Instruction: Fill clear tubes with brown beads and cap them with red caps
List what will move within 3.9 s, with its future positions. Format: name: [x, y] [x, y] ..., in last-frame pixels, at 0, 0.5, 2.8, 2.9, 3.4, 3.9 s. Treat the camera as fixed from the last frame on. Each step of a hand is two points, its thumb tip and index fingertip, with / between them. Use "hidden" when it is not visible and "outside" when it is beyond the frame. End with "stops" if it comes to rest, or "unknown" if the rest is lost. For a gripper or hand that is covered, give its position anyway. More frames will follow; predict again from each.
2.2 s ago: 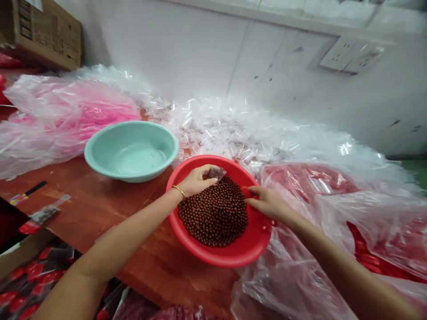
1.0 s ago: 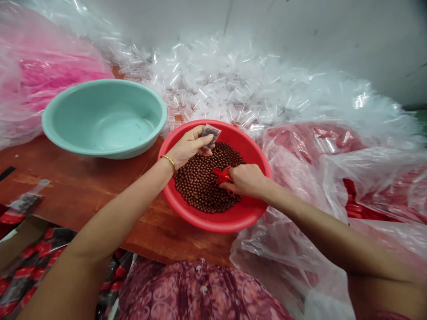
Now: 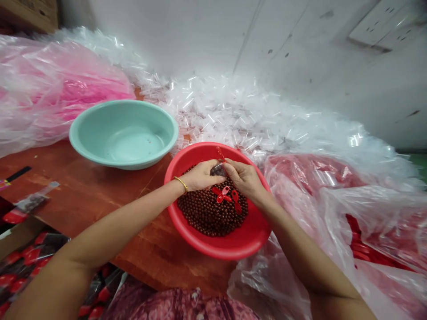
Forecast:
red cap: [222, 158] [229, 171] hidden hidden hidden hidden
bunch of clear tubes: hidden hidden [227, 136] [229, 133] [213, 174] [213, 174]
left hand: [224, 179]/[225, 173] [232, 178]/[226, 180] [217, 138]/[219, 130] [218, 137]/[221, 129] [204, 159]/[209, 156] [199, 173]/[198, 171]
right hand: [223, 165]/[216, 173] [224, 159]/[212, 148] [219, 133]/[218, 129] [220, 132]/[218, 129] [221, 149]/[213, 144] [222, 151]/[222, 144]

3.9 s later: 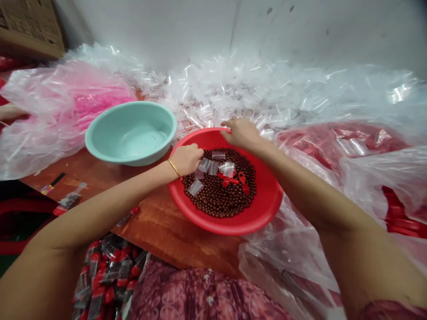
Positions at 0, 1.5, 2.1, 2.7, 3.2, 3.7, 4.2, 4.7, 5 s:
clear plastic tube: [228, 169] hidden [228, 155] [214, 144] [219, 150] [221, 154] [218, 155] [217, 155] [214, 154]
red cap: [228, 180] [243, 154] [252, 144] [238, 175] [255, 134] [253, 145] [244, 159] [239, 163] [237, 162]
right hand: [222, 135]/[222, 128] [245, 154]/[242, 153] [248, 153]/[246, 155] [243, 178]/[243, 181] [246, 142]/[241, 142] [237, 146]/[233, 140] [232, 159]/[226, 145] [232, 163]/[227, 145] [229, 165]/[222, 147]

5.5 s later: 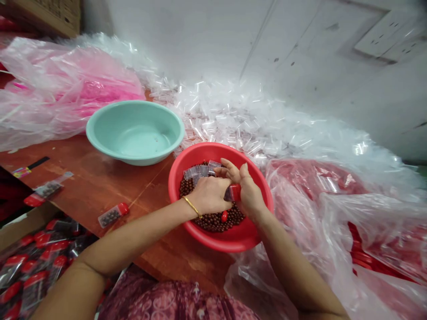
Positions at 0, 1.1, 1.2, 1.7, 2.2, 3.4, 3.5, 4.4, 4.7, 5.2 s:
clear plastic tube: [190, 202] [190, 202] [190, 202] hidden hidden [212, 180] [208, 180] [204, 173] [203, 180] [203, 184]
red cap: [224, 217] [222, 202] [226, 189] [234, 175] [251, 166] [228, 176] [219, 173] [212, 168] [209, 172] [211, 177]
left hand: [228, 201]/[227, 192] [124, 205]/[123, 202] [188, 203]/[178, 200] [212, 201]/[214, 198] unknown
right hand: [244, 161]/[218, 160] [230, 200]/[228, 201] [232, 193]/[229, 191] [235, 181]/[232, 180] [251, 171]/[249, 170] [235, 158]/[223, 166] [223, 160]/[218, 166] [219, 171]/[209, 162] [213, 178]/[202, 169] [215, 184]/[203, 179]

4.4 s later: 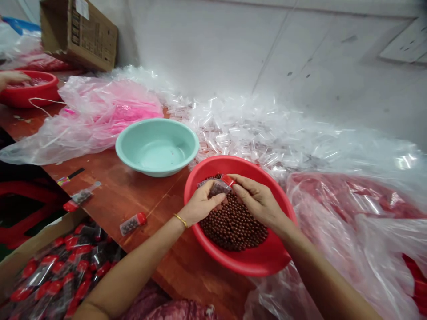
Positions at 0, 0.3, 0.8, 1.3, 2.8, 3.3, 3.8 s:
clear plastic tube: [220, 187] [219, 194] [220, 198] [225, 202] hidden hidden hidden
red cap: [228, 181] [224, 185] [225, 191] [231, 199] hidden hidden hidden
left hand: [228, 195]/[226, 190] [229, 202]/[225, 192] [223, 207]/[221, 204] [230, 212]/[225, 211] [71, 276]/[76, 265] unknown
right hand: [235, 186]/[225, 176] [229, 192]/[218, 183] [231, 199]/[219, 193] [247, 187]/[228, 190] [237, 201]/[231, 199] [216, 201]/[218, 198] [215, 204]/[215, 198]

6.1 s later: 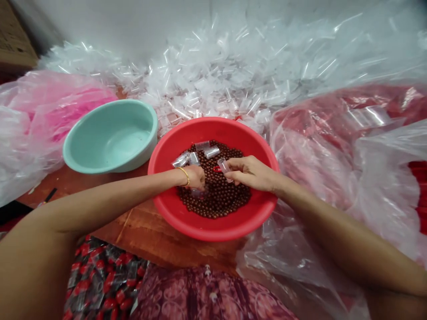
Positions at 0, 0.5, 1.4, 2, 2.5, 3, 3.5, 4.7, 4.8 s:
clear plastic tube: [197, 190] [236, 173] [198, 139] [203, 140] [209, 148] [205, 148] [201, 140] [202, 142] [204, 143]
clear plastic tube: [223, 166] [241, 148] [243, 151] [229, 182] [244, 145] [235, 136] [223, 162] [215, 198] [215, 198]
red cap: [218, 170] [218, 170] [218, 170] [218, 170] [218, 170] [218, 170] [218, 170] [194, 133] [194, 136]
left hand: [203, 190]/[200, 192] [233, 173]/[233, 171] [198, 148]/[196, 133] [203, 149]/[204, 138] [208, 160]/[211, 145] [206, 160]/[206, 147] [197, 150]/[198, 141] [202, 150]/[197, 146] [203, 151]/[198, 147]
right hand: [226, 174]/[230, 178] [241, 153]/[233, 156] [231, 160]/[232, 165] [229, 184]/[230, 184] [221, 151]/[222, 153] [212, 147]/[214, 147] [225, 174]/[223, 169] [208, 142]/[188, 125] [208, 143]/[185, 126]

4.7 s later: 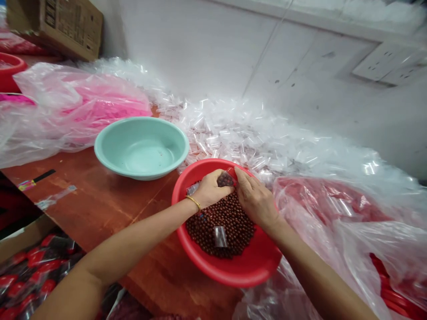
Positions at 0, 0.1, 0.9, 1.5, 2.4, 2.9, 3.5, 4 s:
clear plastic tube: [225, 180] [226, 181] [225, 187] [241, 214] hidden hidden hidden hidden
red cap: [232, 173] [233, 176] [231, 185] [251, 213] hidden hidden hidden hidden
bunch of red caps: hidden hidden hidden hidden hidden hidden [335, 224] [239, 194]
left hand: [233, 189]/[229, 184] [233, 189]/[229, 185] [227, 196]/[225, 193] [239, 227]/[234, 221] unknown
right hand: [242, 184]/[233, 167] [243, 186]/[234, 168] [236, 194]/[228, 180] [268, 172]/[231, 169] unknown

